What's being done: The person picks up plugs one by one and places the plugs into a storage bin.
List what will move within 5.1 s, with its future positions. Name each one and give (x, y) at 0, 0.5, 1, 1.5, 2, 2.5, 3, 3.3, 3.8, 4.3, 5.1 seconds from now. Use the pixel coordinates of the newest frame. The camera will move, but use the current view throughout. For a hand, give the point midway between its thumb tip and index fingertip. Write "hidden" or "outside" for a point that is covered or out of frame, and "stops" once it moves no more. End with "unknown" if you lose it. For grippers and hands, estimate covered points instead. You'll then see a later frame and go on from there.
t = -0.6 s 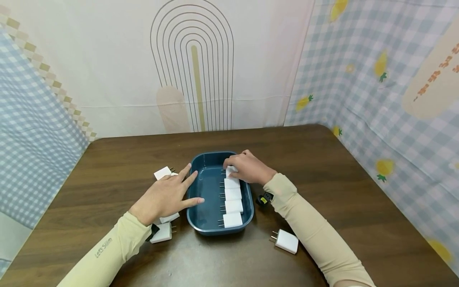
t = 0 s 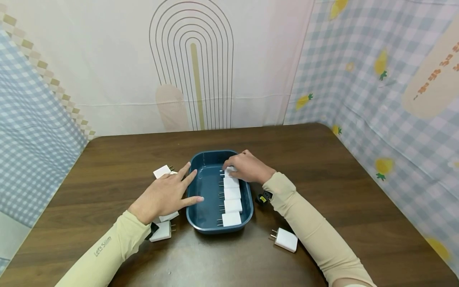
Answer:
right hand: (227, 173) (227, 174) (227, 174) (228, 173) (228, 173) (230, 173) (231, 172) (231, 172) (241, 174) (258, 176) (272, 210)

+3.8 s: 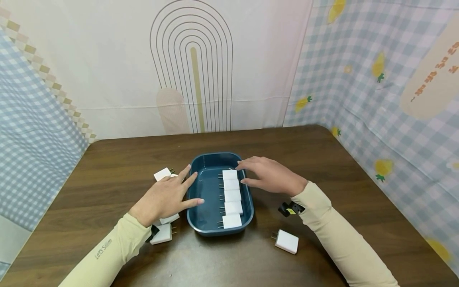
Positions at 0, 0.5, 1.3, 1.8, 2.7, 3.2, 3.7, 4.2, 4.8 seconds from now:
white plug adapter: (287, 242) (287, 242) (287, 242) (287, 242) (286, 238) (282, 229) (276, 215) (269, 202) (266, 192)
right hand: (241, 176) (258, 177) (273, 212) (275, 230) (278, 235) (277, 227) (270, 216) (264, 205) (261, 196)

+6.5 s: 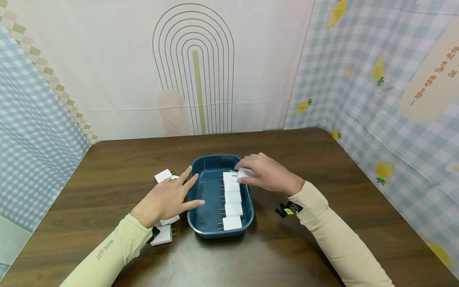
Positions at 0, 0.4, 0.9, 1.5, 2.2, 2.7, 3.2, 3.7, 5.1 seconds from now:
white plug adapter: (246, 174) (239, 173) (234, 172) stops
right hand: (238, 176) (232, 175) (227, 173) (226, 174) (228, 176) (228, 174) (228, 174) (228, 173) (230, 181)

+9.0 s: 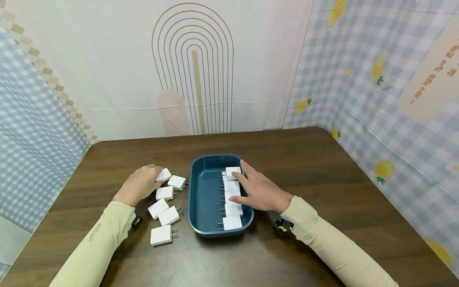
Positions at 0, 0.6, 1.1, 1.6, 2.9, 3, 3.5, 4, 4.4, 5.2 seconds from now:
white plug adapter: (164, 175) (164, 171) (173, 168) (183, 171) (200, 187) (201, 188) (205, 196) (207, 205) (209, 209) (210, 215)
left hand: (164, 177) (165, 170) (174, 167) (183, 172) (203, 186) (204, 186) (207, 194) (210, 203) (211, 208) (213, 214)

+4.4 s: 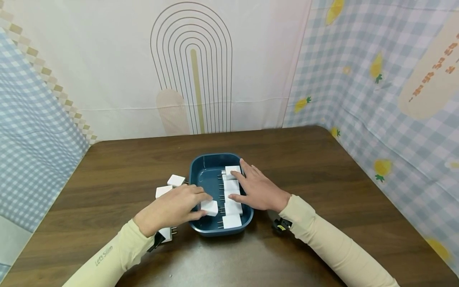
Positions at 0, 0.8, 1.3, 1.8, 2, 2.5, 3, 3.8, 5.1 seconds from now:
white plug adapter: (209, 208) (210, 214) (211, 215) (211, 216) (210, 216) stops
left hand: (211, 207) (213, 213) (214, 215) (213, 217) (212, 217) (210, 219) (211, 221) (213, 217) (191, 177)

